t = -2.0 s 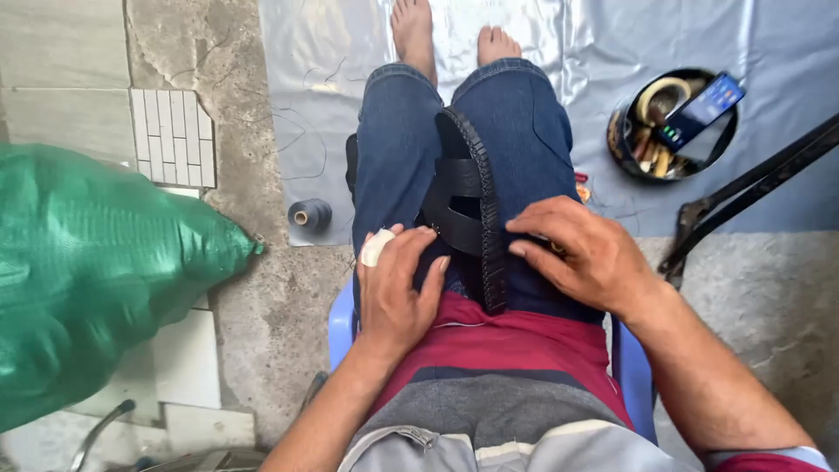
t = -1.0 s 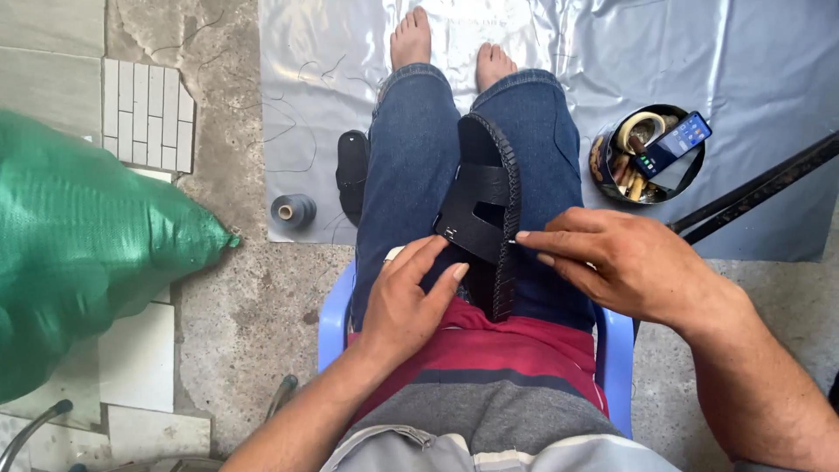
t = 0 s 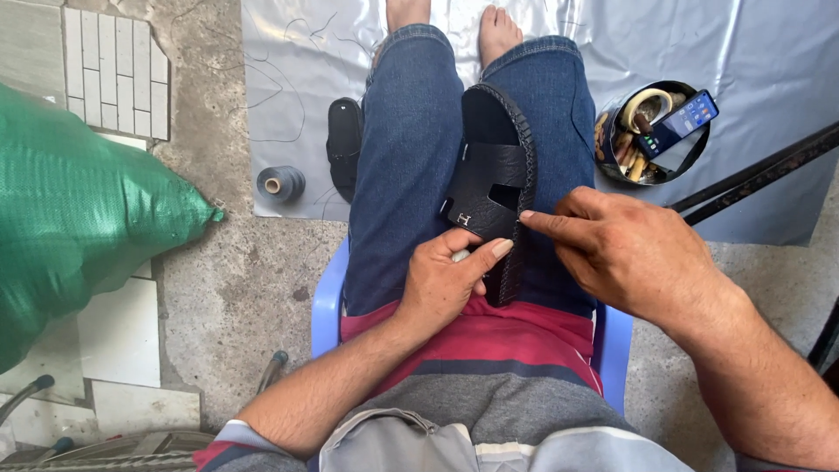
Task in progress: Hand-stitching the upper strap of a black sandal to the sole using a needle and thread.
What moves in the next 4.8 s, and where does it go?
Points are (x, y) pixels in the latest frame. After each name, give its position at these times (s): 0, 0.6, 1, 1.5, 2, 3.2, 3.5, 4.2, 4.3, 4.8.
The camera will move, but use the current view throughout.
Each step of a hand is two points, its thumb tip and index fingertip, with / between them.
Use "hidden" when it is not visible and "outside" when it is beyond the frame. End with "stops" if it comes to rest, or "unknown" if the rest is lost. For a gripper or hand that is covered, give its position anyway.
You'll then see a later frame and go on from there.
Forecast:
brass-handled stitching awl: (527, 220) hidden hidden hidden hidden (693, 219) (770, 213) (582, 224) (585, 234) (588, 252)
length of black stitching thread: hidden hidden hidden hidden hidden hidden hidden (450, 261) (458, 259) (498, 249)
left hand: (504, 245)/(497, 249) (483, 262)/(488, 251) (465, 289)/(474, 286) (489, 246)/(461, 245) (465, 251)/(453, 244) (509, 256)/(514, 249) (481, 262)/(481, 241) (470, 299)/(472, 251) (484, 281)/(460, 235) (451, 278)/(466, 248)
right hand: (559, 241)/(525, 215) (533, 242)/(523, 219) (545, 235)/(520, 217) (539, 234)/(517, 218) (643, 222)/(598, 179) (553, 261)/(544, 252) (569, 237)/(564, 201) (546, 217)/(541, 210) (547, 220)/(539, 215) (546, 237)/(534, 224)

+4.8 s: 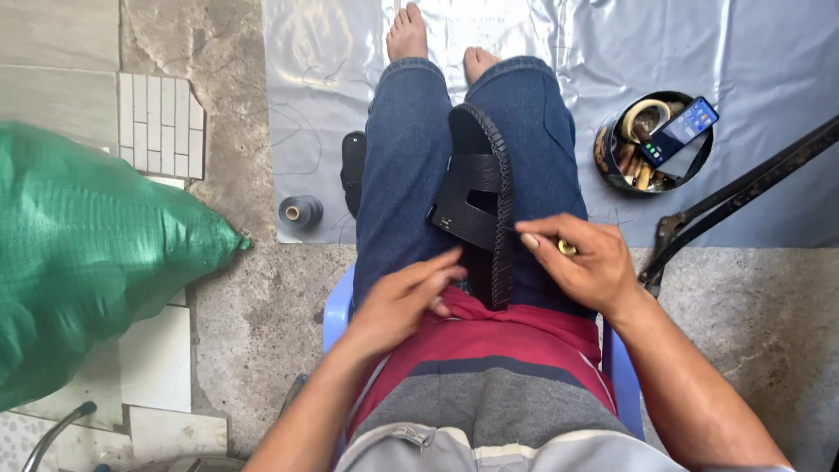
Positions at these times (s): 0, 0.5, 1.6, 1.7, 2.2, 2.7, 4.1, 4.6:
brass-handled stitching awl: (566, 245) (569, 266) hidden hidden hidden hidden hidden hidden
length of black stitching thread: (482, 247) (519, 236) hidden hidden hidden hidden hidden hidden
left hand: (444, 279)/(458, 252) (434, 274)/(431, 239) (486, 240)/(483, 245) (489, 242)/(485, 251) (500, 249)/(502, 261) (494, 249)/(497, 244) (483, 248)/(459, 260) (478, 262)/(462, 235)
right hand: (526, 234)/(514, 222) (586, 283)/(563, 245) (544, 230)/(507, 210) (539, 228)/(508, 210) (531, 231)/(509, 209) (513, 217)/(514, 216) (518, 227)/(506, 211) (600, 228)/(551, 196)

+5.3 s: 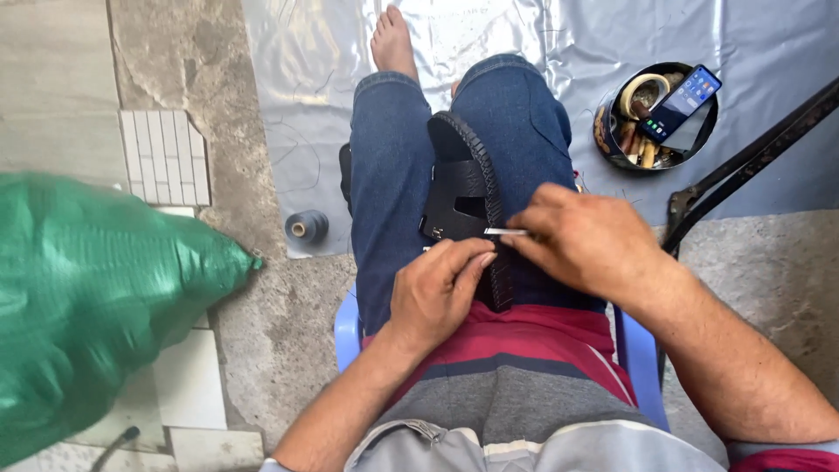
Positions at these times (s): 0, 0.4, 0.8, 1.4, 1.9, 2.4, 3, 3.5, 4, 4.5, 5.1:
brass-handled stitching awl: (511, 232) (526, 225) (545, 216) (548, 210) (553, 220) (552, 216) (550, 224) (544, 239) (550, 238) (559, 233) (586, 223)
length of black stitching thread: hidden hidden hidden hidden (523, 220) (520, 215) (515, 222) (521, 233) (527, 231) (529, 227) (542, 223)
left hand: (487, 258)/(493, 248) (481, 265)/(489, 258) (452, 275)/(453, 255) (374, 311)/(428, 352) (464, 265)/(466, 268) (455, 266)/(465, 275) (263, 170)/(197, 150) (484, 256)/(475, 230) (505, 249)/(482, 224) (502, 228)/(479, 240) (488, 226)/(478, 215)
right hand: (513, 243)/(519, 235) (516, 243)/(517, 234) (507, 216)/(511, 204) (512, 214)/(510, 209) (509, 218)/(506, 212) (509, 213)/(505, 207) (515, 214)/(514, 208) (517, 228)/(513, 221) (527, 226)/(523, 220) (538, 220)/(535, 212) (567, 209)/(564, 206)

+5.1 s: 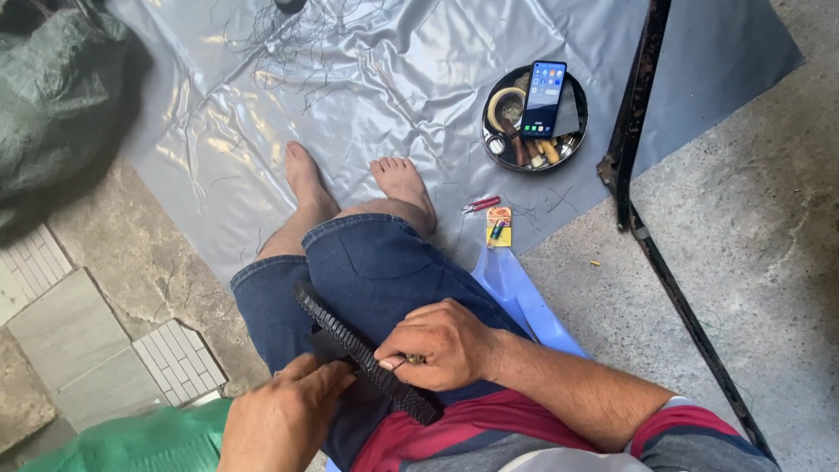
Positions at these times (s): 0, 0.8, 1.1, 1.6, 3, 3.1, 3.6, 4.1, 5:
black strapped sandal: (358, 354) (358, 354) (358, 354) (358, 354) (337, 362) (338, 359) (322, 367) (298, 395) (286, 407)
brass-handled stitching awl: (413, 358) (344, 300) (364, 267) (338, 378) (372, 361) (372, 359) (359, 364) (347, 375) (348, 372)
length of black stitching thread: (391, 363) (304, 357) (211, 434) hidden hidden hidden hidden hidden hidden
left hand: (351, 387)/(346, 374) (286, 391)/(307, 387) outside (344, 437)/(288, 391) (371, 404)/(351, 382) (376, 399)/(355, 378) (367, 401)/(351, 380) (335, 420)/(328, 408) (323, 389)/(303, 385)
right hand: (390, 355)/(382, 358) (301, 324)/(319, 329) (341, 282)/(336, 258) (369, 384)/(330, 375) (395, 370)/(368, 353) (396, 368)/(368, 351) (375, 364)/(356, 368) (364, 380)/(350, 376) (364, 385)/(353, 374)

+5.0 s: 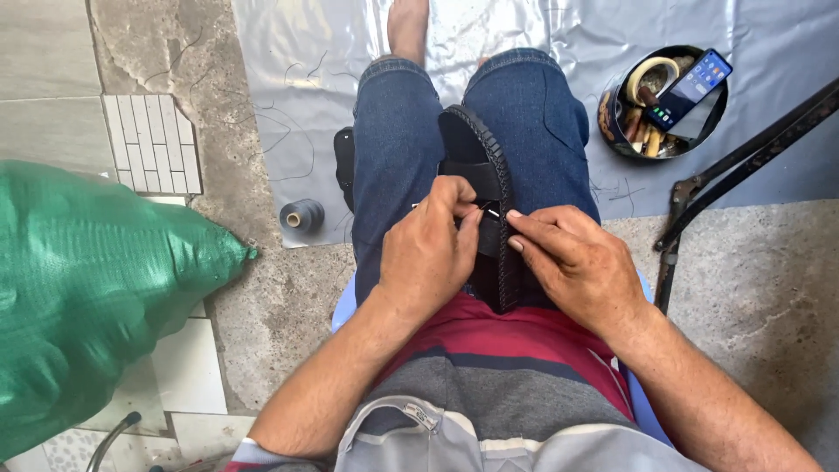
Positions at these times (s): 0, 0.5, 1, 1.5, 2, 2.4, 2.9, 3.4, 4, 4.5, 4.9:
brass-handled stitching awl: (502, 216) (541, 222) (584, 228) (503, 246) (654, 209) (547, 267) (558, 226) (568, 230) (616, 180) (513, 226) hidden
length of black stitching thread: hidden hidden (517, 225) (477, 245) (480, 266) (503, 262) (541, 211) (510, 231) hidden hidden hidden
left hand: (473, 218)/(468, 200) (478, 232)/(494, 202) (475, 256)/(473, 218) (486, 265)/(473, 216) (453, 262)/(442, 265) (453, 275)/(451, 275) (485, 276)/(461, 210) (470, 251)/(481, 218) (165, 251)/(145, 242) (489, 256)/(473, 227) (493, 248)/(489, 232)
right hand: (513, 237)/(508, 220) (550, 258)/(517, 224) (532, 235)/(531, 222) (481, 252)/(471, 239) (681, 182)/(643, 145) (516, 270)/(510, 257) (517, 231)/(513, 230) (530, 240)/(522, 234) (621, 202)/(598, 161) (545, 239)/(506, 218) (554, 232)/(510, 213)

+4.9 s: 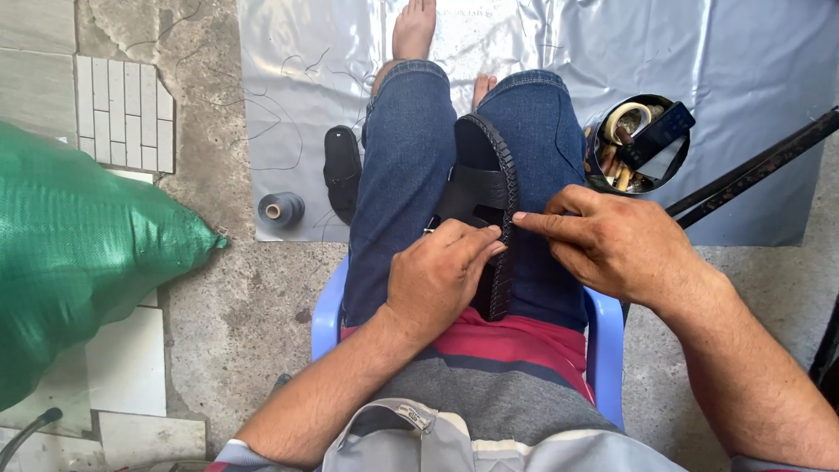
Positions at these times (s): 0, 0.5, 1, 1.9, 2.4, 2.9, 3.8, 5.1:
brass-handled stitching awl: hidden hidden hidden (512, 216) (509, 219) hidden hidden (561, 230)
left hand: (498, 246)/(495, 231) (504, 244)/(504, 230) (512, 241)/(511, 226) (461, 253)/(448, 254) (501, 246)/(501, 228) (509, 251)/(522, 235) (481, 235)/(500, 228) (469, 277)/(466, 245)
right hand: (554, 237)/(515, 216) (564, 233)/(523, 213) (550, 233)/(526, 210) (534, 236)/(521, 215) (530, 242)/(517, 216) (529, 240)/(514, 218) (525, 241)/(516, 219) (524, 224)/(519, 231)

